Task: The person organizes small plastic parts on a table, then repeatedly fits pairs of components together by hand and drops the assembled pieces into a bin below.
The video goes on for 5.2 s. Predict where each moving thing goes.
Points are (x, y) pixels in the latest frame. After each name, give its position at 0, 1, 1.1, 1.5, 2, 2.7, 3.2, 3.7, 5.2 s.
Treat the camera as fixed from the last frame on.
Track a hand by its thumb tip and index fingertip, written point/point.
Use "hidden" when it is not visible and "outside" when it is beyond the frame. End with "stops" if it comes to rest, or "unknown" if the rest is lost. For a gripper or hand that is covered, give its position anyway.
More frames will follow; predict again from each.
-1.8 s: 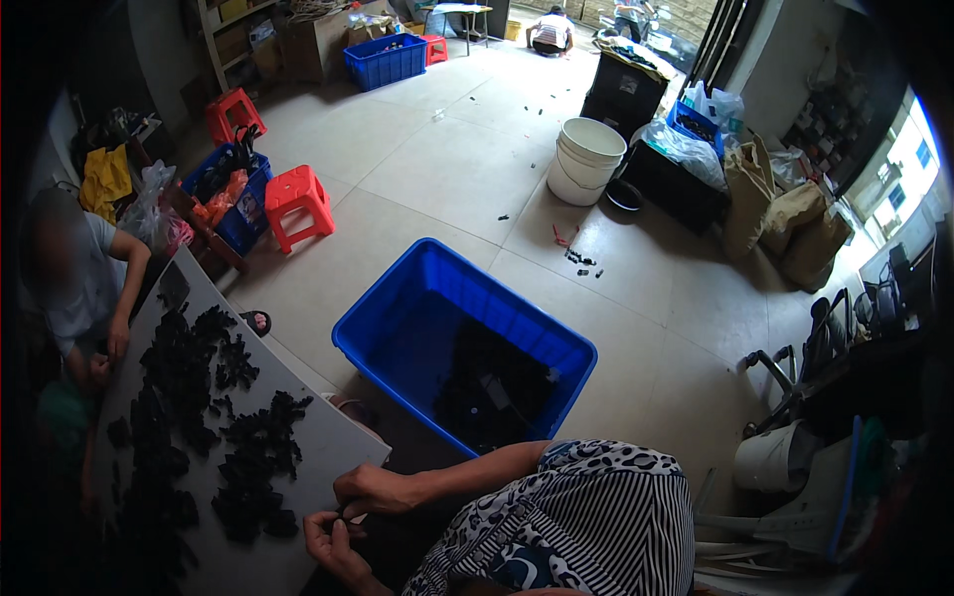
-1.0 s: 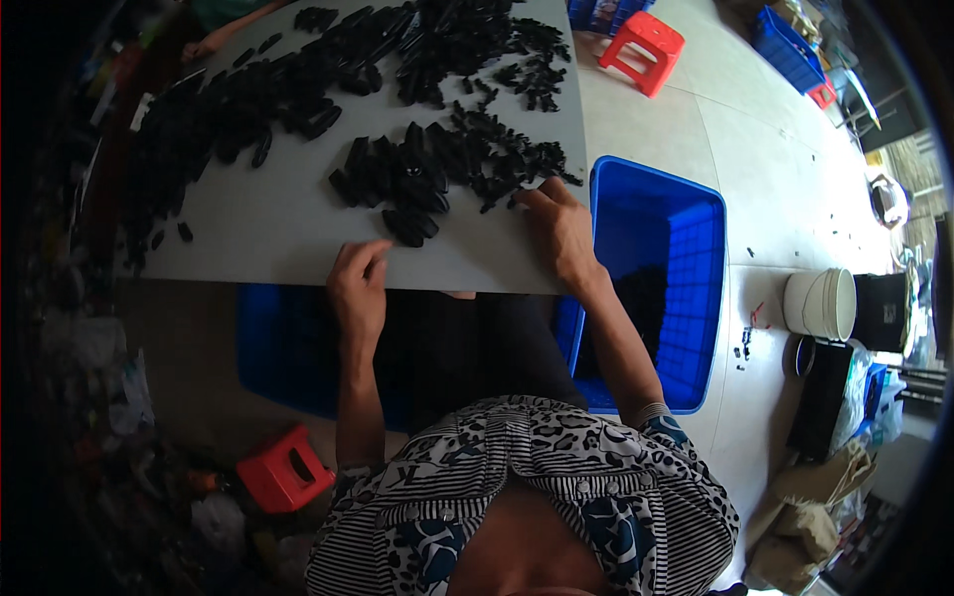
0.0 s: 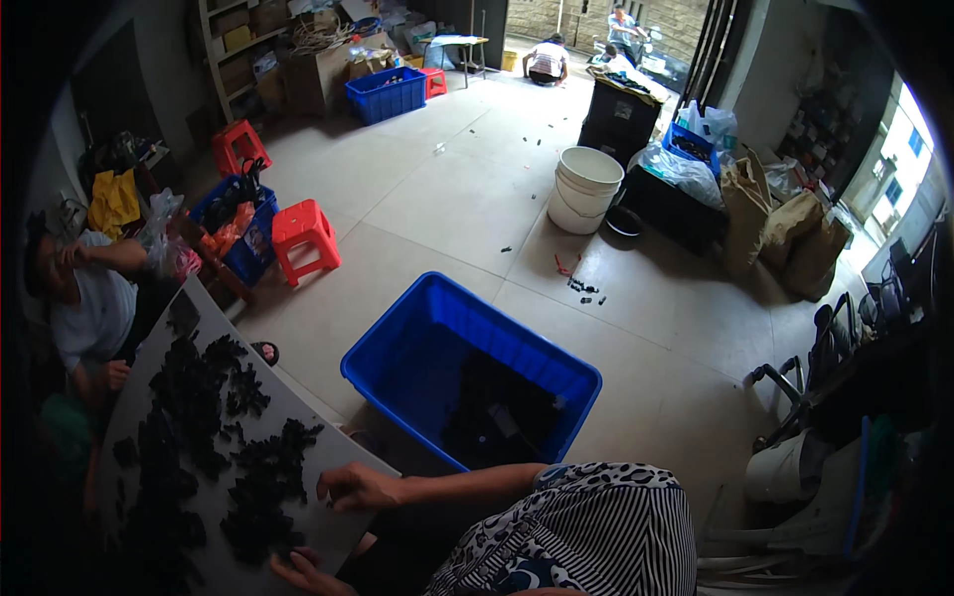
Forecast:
black oblong plastic housing: (283, 556) (320, 531) (321, 532) (334, 532) (324, 532) (331, 537) (337, 534) (351, 539) hidden
small black plastic insert: hidden hidden hidden hidden (352, 499) (354, 510) (351, 517) (364, 522) hidden
left hand: (293, 552)/(286, 550) (337, 522)/(328, 522) (337, 522)/(330, 520) (322, 529)/(320, 516) (336, 525)/(326, 513) (352, 529)/(333, 521) (357, 525)/(343, 517) (363, 528)/(357, 521) outside
right hand: (338, 508)/(325, 495) (346, 520)/(340, 514) (353, 522)/(346, 517) (351, 505)/(347, 500) (360, 498)/(352, 490) (361, 511)/(355, 503) (358, 515)/(350, 508) (376, 518)/(366, 514) (376, 517)/(369, 515)

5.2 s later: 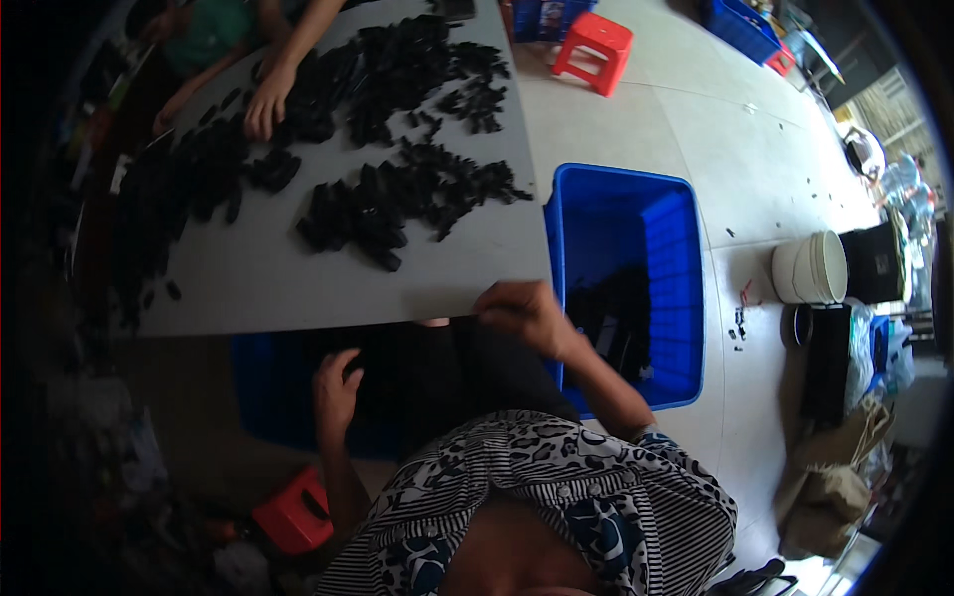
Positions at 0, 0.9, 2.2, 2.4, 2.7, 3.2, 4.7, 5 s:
black oblong plastic housing: (380, 255) (369, 253) (443, 308) (439, 308) (443, 309) (445, 299) (441, 305) (445, 310)
left hand: (352, 366)/(350, 355) (375, 266)/(370, 259) (437, 285)/(437, 284) (432, 286)/(431, 292) (431, 284)/(429, 294) (434, 299)/(428, 285) (449, 314)/(448, 295) (456, 320)/(456, 302)
right hand: (484, 314)/(478, 306) (418, 254)/(431, 248) (448, 288)/(455, 287) (446, 302)/(453, 296) (450, 309)/(454, 301) (467, 302)/(464, 288) (478, 322)/(484, 311) (473, 321)/(478, 310)

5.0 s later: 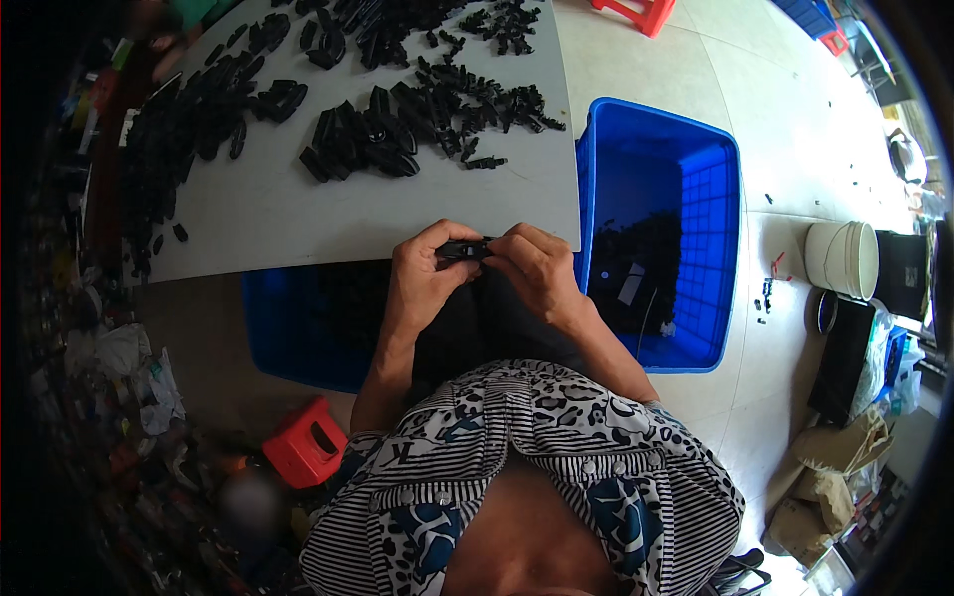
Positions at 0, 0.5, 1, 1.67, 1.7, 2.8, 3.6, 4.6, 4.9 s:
black oblong plastic housing: (461, 250) (454, 259) (403, 298) hidden hidden hidden hidden hidden hidden
black oblong plastic housing: hidden hidden hidden (369, 161) (371, 162) (419, 215) (427, 240) (431, 261) (437, 275)
small black plastic insert: (484, 162) (484, 162) (484, 162) (498, 181) (501, 181) (473, 212) (450, 240) (456, 258) hidden
left hand: (474, 260)/(475, 240) (461, 259)/(464, 255) (406, 293)/(411, 287) (389, 177)/(389, 154) (391, 176)/(390, 154) (426, 225)/(415, 207) (447, 248)/(448, 228) (435, 259)/(439, 253) (425, 281)/(429, 277)
right hand: (493, 262)/(499, 251) (484, 266)/(490, 255) (455, 270)/(455, 253) (511, 189)/(512, 183) (513, 189)/(513, 183) (488, 214)/(485, 209) (461, 242)/(460, 229) (461, 266)/(459, 249) (441, 288)/(448, 269)

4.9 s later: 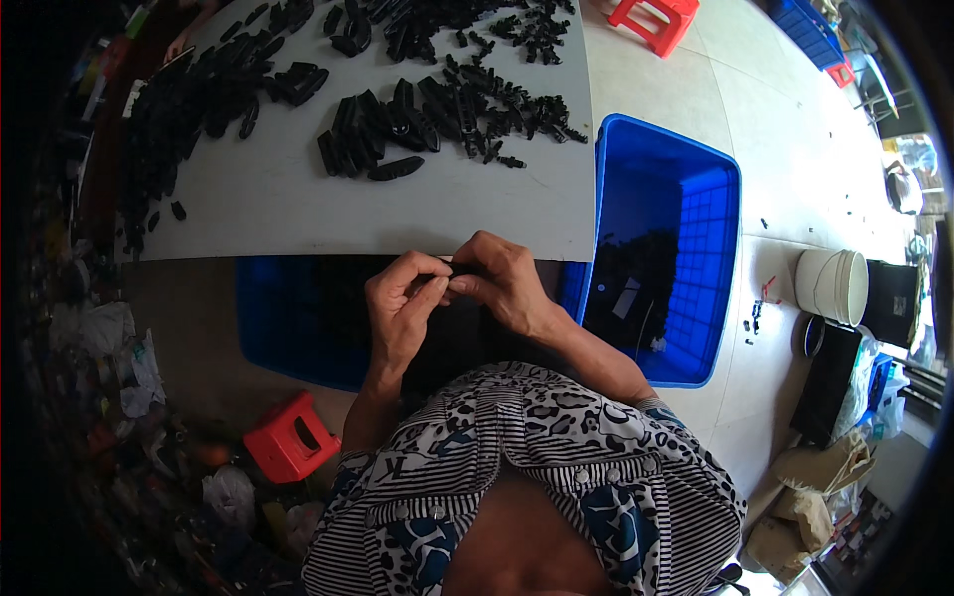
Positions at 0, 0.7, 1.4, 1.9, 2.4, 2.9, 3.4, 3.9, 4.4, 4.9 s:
black oblong plastic housing: (395, 168) (398, 173) (448, 198) (459, 207) (450, 214) (487, 210) (487, 228) (484, 228) (480, 241) (469, 247)
small black plastic insert: (511, 162) hidden hidden hidden hidden (519, 225) (525, 225) (526, 222) (491, 232) (489, 248)
left hand: (440, 276)/(444, 272) (385, 187)/(379, 161) (443, 197)/(445, 186) (457, 207)/(455, 196) (442, 217)/(450, 203) (465, 222)/(483, 190) (473, 236)/(476, 221) (477, 243)/(475, 227) (492, 262)/(484, 226) (489, 259)/(482, 238)
right hand: (455, 285)/(462, 266) (501, 179)/(509, 172) (470, 227)/(467, 213) (473, 237)/(476, 224) (486, 260)/(482, 240) (529, 229)/(524, 221) (534, 231)/(528, 221) (535, 228)/(530, 219) (500, 241)/(498, 231) (505, 259)/(505, 242)

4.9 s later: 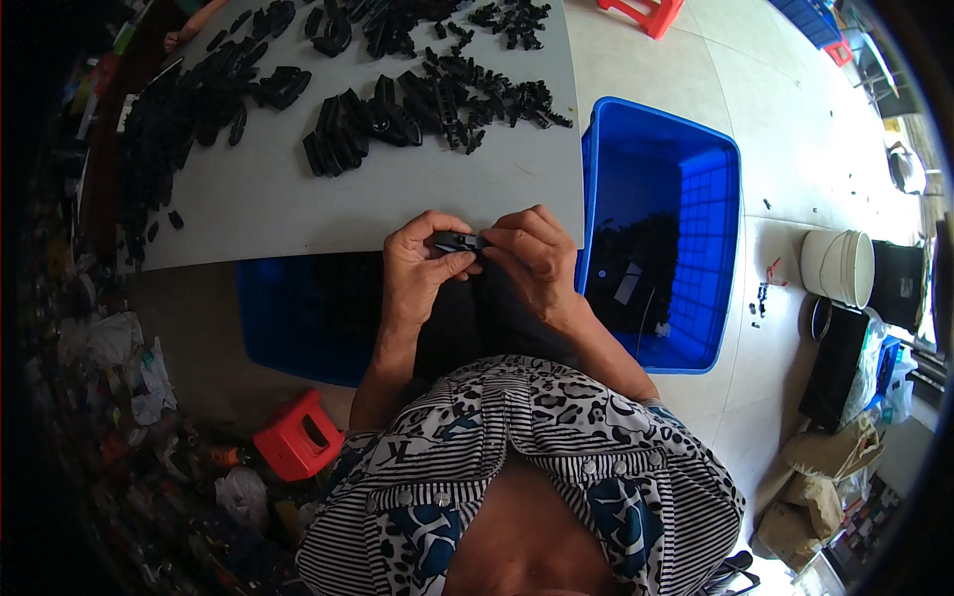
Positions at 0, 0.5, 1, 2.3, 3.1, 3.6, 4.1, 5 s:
black oblong plastic housing: (452, 241) (445, 244) (409, 266) hidden hidden hidden hidden hidden
black oblong plastic housing: hidden hidden hidden (324, 153) (305, 170) (307, 171) (405, 194) (432, 210)
small black plastic insert: hidden hidden hidden (485, 200) (483, 212) (484, 214) (443, 209) (456, 206)
left hand: (477, 252)/(469, 231) (449, 240)/(447, 235) (414, 270)/(412, 269) (338, 164)/(332, 154) (318, 175)/(307, 175) (305, 187)/(299, 172) (411, 220)/(393, 169) (414, 220)/(429, 183)
right hand: (494, 252)/(491, 235) (470, 251)/(478, 240) (449, 272)/(452, 256) (497, 210)/(491, 199) (490, 222)/(489, 212) (490, 221)/(487, 214) (452, 219)/(452, 211) (467, 215)/(465, 202)

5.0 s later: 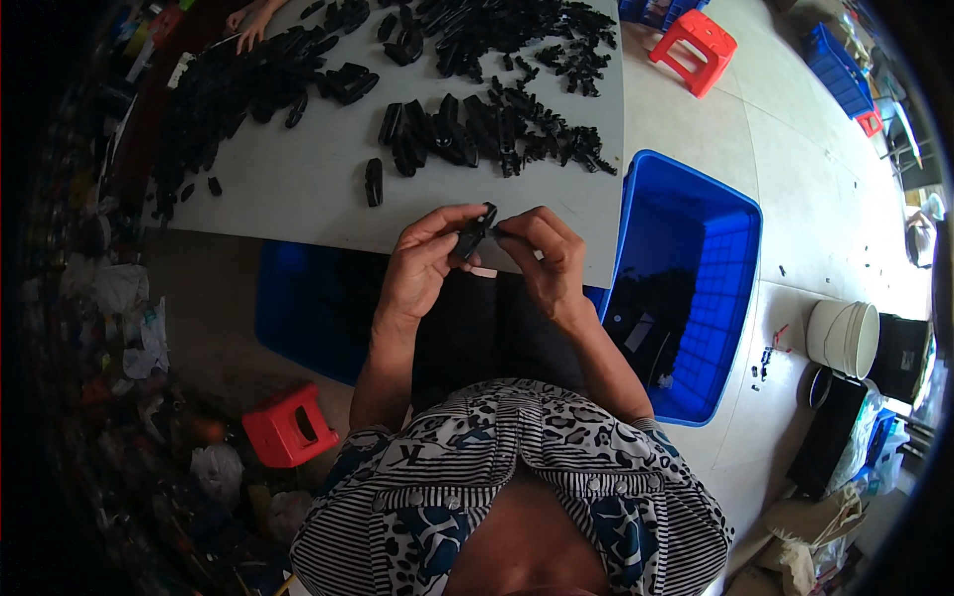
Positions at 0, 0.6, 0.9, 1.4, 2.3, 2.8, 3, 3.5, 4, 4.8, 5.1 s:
black oblong plastic housing: (474, 232) (477, 235) (473, 238) (474, 245) (414, 293) hidden hidden hidden hidden hidden hidden
black oblong plastic housing: (374, 182) (374, 182) (374, 182) (374, 182) (374, 182) (368, 183) (367, 186) (367, 209) (394, 215) (470, 233) (472, 244)
small black plastic insert: hidden hidden hidden hidden hidden hidden hidden hidden (497, 190) (491, 235) hidden
left hand: (457, 238)/(475, 206) (462, 244)/(474, 226) (467, 245)/(478, 231) (478, 250)/(485, 237) (405, 294)/(410, 283) (383, 194)/(363, 179) (372, 195)/(357, 186) (380, 218)/(368, 204) (407, 229)/(401, 210) (479, 243)/(485, 226) (482, 245)/(485, 239)
right hand: (506, 242)/(505, 230) (502, 246)/(498, 231) (503, 251)/(500, 235) (509, 255)/(506, 242) (506, 214)/(500, 204) (537, 189)/(535, 176) (496, 226)/(494, 218) (505, 174)/(513, 164) (510, 202)/(512, 191) (494, 244)/(497, 237) (497, 249)/(499, 235)

